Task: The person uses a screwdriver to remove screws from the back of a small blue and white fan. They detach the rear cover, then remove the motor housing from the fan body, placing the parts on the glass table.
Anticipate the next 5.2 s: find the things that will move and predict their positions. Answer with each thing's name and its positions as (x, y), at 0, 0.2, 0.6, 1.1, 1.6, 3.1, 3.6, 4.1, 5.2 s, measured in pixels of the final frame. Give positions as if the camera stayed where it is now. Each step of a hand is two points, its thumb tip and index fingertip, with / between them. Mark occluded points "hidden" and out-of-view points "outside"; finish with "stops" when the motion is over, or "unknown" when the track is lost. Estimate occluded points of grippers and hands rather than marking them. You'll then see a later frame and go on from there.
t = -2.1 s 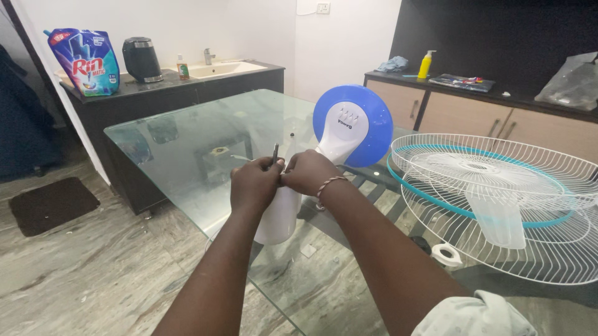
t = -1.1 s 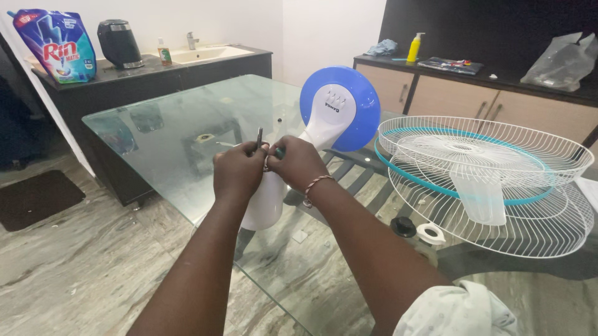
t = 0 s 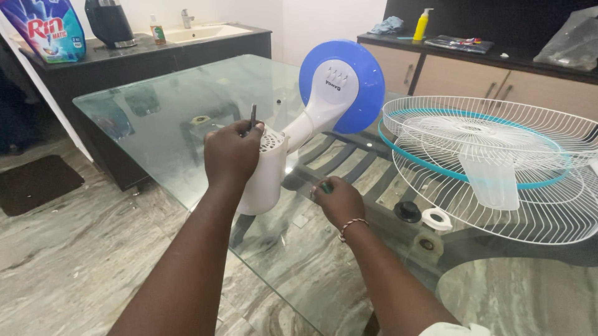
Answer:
green-handled screwdriver: (326, 187) (325, 187) (321, 189) (322, 189) (319, 192) (282, 99) (283, 96) (276, 89) (268, 93)
right hand: (314, 189)/(322, 188) (316, 187)/(322, 186) (316, 191)/(320, 187) (317, 190)/(319, 185) (315, 194)/(313, 183) (284, 84)/(283, 75) (280, 86)/(281, 74) (265, 85)/(273, 73) (258, 89)/(260, 71)

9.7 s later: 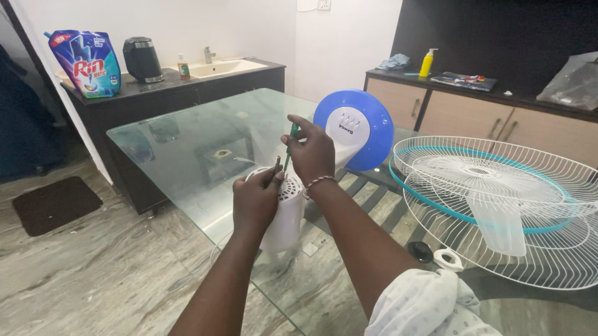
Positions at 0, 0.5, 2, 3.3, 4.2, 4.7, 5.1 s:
green-handled screwdriver: (291, 144) (279, 142) (288, 138) (286, 140) (288, 146) (294, 154) (295, 152)
right hand: (284, 139)/(291, 115) (274, 141)/(277, 125) (282, 137)/(285, 122) (280, 142)/(284, 120) (288, 133)/(286, 133) (293, 129)/(300, 127) (295, 128)/(300, 125)

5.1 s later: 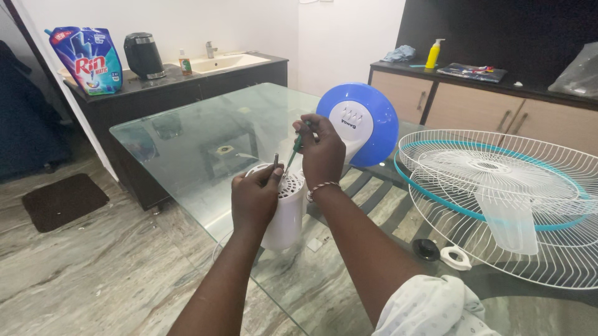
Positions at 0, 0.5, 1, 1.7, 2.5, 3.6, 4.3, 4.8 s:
green-handled screwdriver: (296, 147) (293, 149) (293, 149) (288, 136) (294, 142) (287, 140) (283, 167) hidden
right hand: (296, 122)/(301, 119) (290, 124)/(298, 121) (289, 125)/(296, 121) (282, 129)/(289, 112) (296, 122)/(299, 109) (286, 126)/(289, 113) (278, 176)/(285, 167) (281, 176)/(286, 171)

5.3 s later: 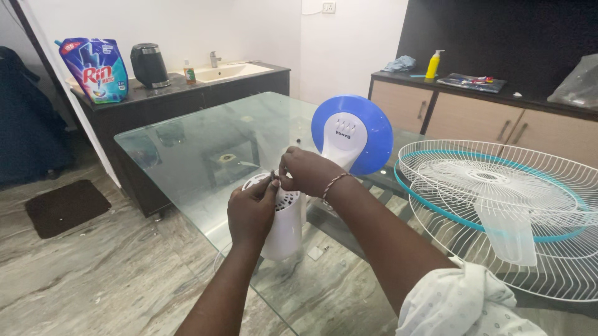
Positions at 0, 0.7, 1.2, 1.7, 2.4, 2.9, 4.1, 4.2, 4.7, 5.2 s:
green-handled screwdriver: hidden (340, 236) (344, 229) hidden hidden hidden hidden hidden (340, 206) (346, 213)
round white perforated motor cover: (282, 196) (282, 193) (283, 192) (278, 194) (278, 189) (279, 191) (274, 169) (274, 175) (278, 172) (299, 162)
left hand: (275, 181)/(272, 177) (277, 181)/(273, 177) (278, 181)/(273, 177) (270, 180)/(271, 174) (300, 210)/(241, 174) (300, 216)/(243, 177) (301, 215)/(251, 179) (299, 216)/(253, 180) (295, 217)/(268, 182) (295, 217)/(259, 179)
right hand: (284, 180)/(286, 173) (329, 241)/(333, 239) (332, 230)/(335, 228) (278, 192)/(277, 176) (288, 183)/(297, 178) (291, 167)/(288, 170) (289, 151)/(288, 160) (289, 152)/(289, 163) (308, 163)/(312, 173) (331, 162)/(328, 168)

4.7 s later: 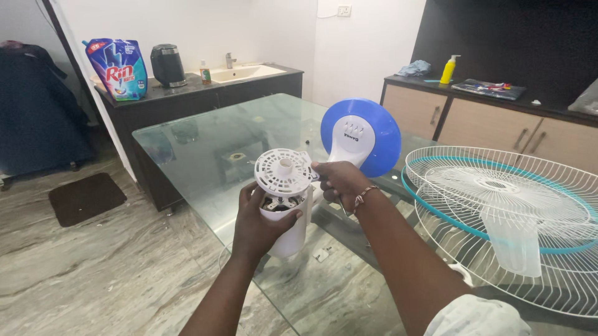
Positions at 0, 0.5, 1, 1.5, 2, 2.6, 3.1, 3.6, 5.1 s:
green-handled screwdriver: (344, 207) (350, 214) (371, 252) (391, 263) hidden hidden (381, 240) (364, 237) hidden
blue and white fan body: (290, 235) (287, 233) (286, 232) (282, 221) (278, 216) (275, 213) (273, 217) stops
round white perforated motor cover: (284, 172) (305, 163) (346, 205) (370, 216) (354, 214) (347, 215) (344, 215) stops
left hand: (299, 216)/(273, 180) (298, 215)/(265, 177) (296, 214)/(261, 180) (296, 227)/(247, 188) (297, 234)/(251, 196) (294, 232)/(246, 196) (279, 233)/(241, 210) (303, 255)/(313, 240) (305, 262)/(312, 250)
right hand: (314, 164)/(317, 174) (336, 164)/(333, 170) (371, 208)/(365, 213) (390, 218)/(390, 218) (379, 218)/(383, 215) (363, 234)/(364, 228) (365, 244)/(371, 234) (356, 243)/(362, 240) (346, 211)/(350, 211)

